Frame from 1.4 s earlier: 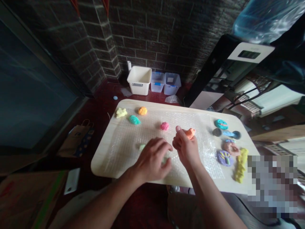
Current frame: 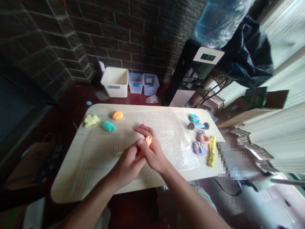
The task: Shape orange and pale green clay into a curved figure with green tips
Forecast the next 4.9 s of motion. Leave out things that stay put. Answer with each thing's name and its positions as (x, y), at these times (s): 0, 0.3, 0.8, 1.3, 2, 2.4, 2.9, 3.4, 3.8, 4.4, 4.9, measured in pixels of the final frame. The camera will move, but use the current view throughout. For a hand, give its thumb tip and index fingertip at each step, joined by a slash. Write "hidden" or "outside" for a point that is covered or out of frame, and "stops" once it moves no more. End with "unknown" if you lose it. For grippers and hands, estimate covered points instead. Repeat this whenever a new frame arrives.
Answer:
salmon-orange clay piece: (146, 142) (147, 147) (142, 150) (143, 151) (145, 152) (143, 152) (140, 153) (139, 138) (130, 137) (137, 147) (136, 148)
left hand: (147, 153)/(152, 142) (147, 152)/(151, 148) (142, 153)/(146, 150) (140, 155)/(141, 159) (140, 154)/(141, 157) (138, 155)/(137, 159) (139, 153)/(139, 156) (136, 137)/(139, 138) (130, 134)/(135, 137) (143, 143)/(143, 153) (140, 141)/(144, 151)
right hand: (139, 139)/(134, 132) (135, 143)/(133, 142) (138, 141)/(137, 143) (135, 146)/(143, 159) (136, 146)/(145, 156) (136, 147)/(143, 159) (140, 144)/(147, 157) (140, 142)/(140, 150) (134, 146)/(134, 154) (140, 140)/(136, 136) (139, 142)/(137, 137)

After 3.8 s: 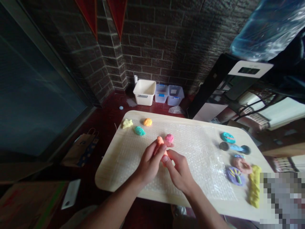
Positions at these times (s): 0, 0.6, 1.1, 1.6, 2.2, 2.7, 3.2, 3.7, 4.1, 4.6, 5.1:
salmon-orange clay piece: (163, 146) (169, 157) (168, 157) (165, 167) (168, 160) (170, 152) (173, 151) (175, 150) (172, 150) (169, 149) (159, 146)
left hand: (164, 143)/(168, 147) (176, 154)/(173, 164) (174, 152)/(175, 162) (171, 152)/(170, 165) (172, 151)/(172, 161) (174, 155)/(170, 164) (174, 152)/(171, 164) (174, 153)/(171, 163) (171, 151)/(169, 149) (170, 151)/(167, 144) (166, 148)/(165, 154)
right hand: (166, 155)/(163, 162) (173, 151)/(168, 146) (172, 152)/(170, 147) (172, 155)/(166, 149) (172, 154)/(168, 148) (176, 151)/(174, 146) (174, 151)/(171, 144) (177, 150)/(172, 146) (174, 152)/(174, 145) (169, 153)/(169, 149) (178, 149)/(175, 149)

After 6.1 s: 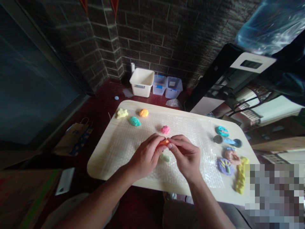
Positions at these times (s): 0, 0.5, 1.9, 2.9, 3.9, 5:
salmon-orange clay piece: (164, 142) (164, 145) (165, 146) (160, 147) (168, 142) (162, 156)
left hand: (165, 145)/(168, 145) (165, 149)/(166, 150) (166, 147)/(167, 151) (168, 149)/(167, 153) (171, 143)/(172, 150) (167, 146)/(167, 150)
right hand: (168, 145)/(168, 141) (165, 148)/(164, 142) (167, 149)/(162, 139) (169, 151)/(163, 139) (172, 146)/(169, 140) (170, 152)/(165, 145)

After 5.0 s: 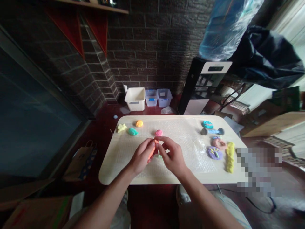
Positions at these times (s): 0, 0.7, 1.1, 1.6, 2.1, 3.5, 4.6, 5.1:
left hand: (155, 141)/(157, 146) (152, 143)/(156, 148) (153, 146)/(157, 146) (154, 144)/(156, 142) (156, 148)/(157, 141) (154, 147)/(156, 151) (157, 153)/(161, 151) (156, 153)/(163, 143)
right hand: (157, 145)/(153, 140) (156, 149)/(150, 143) (157, 152)/(151, 143) (159, 149)/(156, 138) (157, 147)/(155, 143) (157, 152)/(152, 142) (158, 144)/(159, 160) (156, 148)/(159, 162)

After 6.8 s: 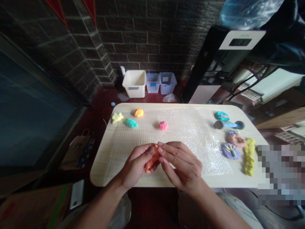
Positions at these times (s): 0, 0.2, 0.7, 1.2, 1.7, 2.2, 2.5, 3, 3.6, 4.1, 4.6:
salmon-orange clay piece: (152, 159) (152, 160) (156, 155) (158, 153) (150, 160) (155, 156) (160, 148) (157, 146) (160, 146) (159, 146) (158, 148)
left hand: (155, 146)/(159, 159) (157, 148)/(160, 160) (158, 151)/(160, 163) (160, 153)/(161, 163) (158, 150)/(161, 158) (159, 149)/(161, 154) (162, 150)/(165, 147) (161, 149)/(159, 144) (158, 148)/(165, 143) (161, 149)/(163, 149) (161, 153)/(162, 146)
right hand: (162, 160)/(157, 150) (163, 159)/(157, 148) (158, 157)/(156, 151) (159, 157)/(156, 149) (159, 158)/(153, 151) (161, 154)/(156, 146) (160, 151)/(157, 141) (161, 150)/(162, 145) (161, 150)/(157, 144) (169, 141)/(163, 139) (161, 148)/(160, 147)

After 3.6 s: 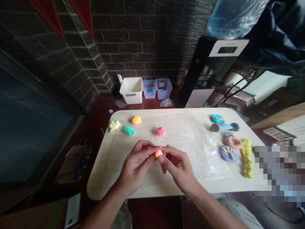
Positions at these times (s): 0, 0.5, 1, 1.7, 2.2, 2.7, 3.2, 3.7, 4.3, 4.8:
salmon-orange clay piece: (157, 154) (157, 153) (155, 156) (153, 150) (149, 152) (148, 154) (149, 155) (152, 151) (153, 152) (151, 151)
left hand: (156, 156)/(162, 150) (159, 156)/(161, 155) (159, 161)/(160, 153) (154, 155)/(149, 142) (159, 154)/(157, 150) (156, 157)/(155, 151) (156, 157)/(153, 150) (152, 153)/(150, 147) (153, 155)/(151, 148) (147, 146)/(151, 142)
right hand: (158, 158)/(154, 151) (166, 148)/(160, 146) (158, 155)/(158, 155) (161, 155)/(160, 153) (159, 155)/(157, 152) (157, 163)/(158, 152) (157, 161)/(157, 149) (159, 158)/(158, 148) (161, 156)/(160, 151) (152, 161)/(153, 158)

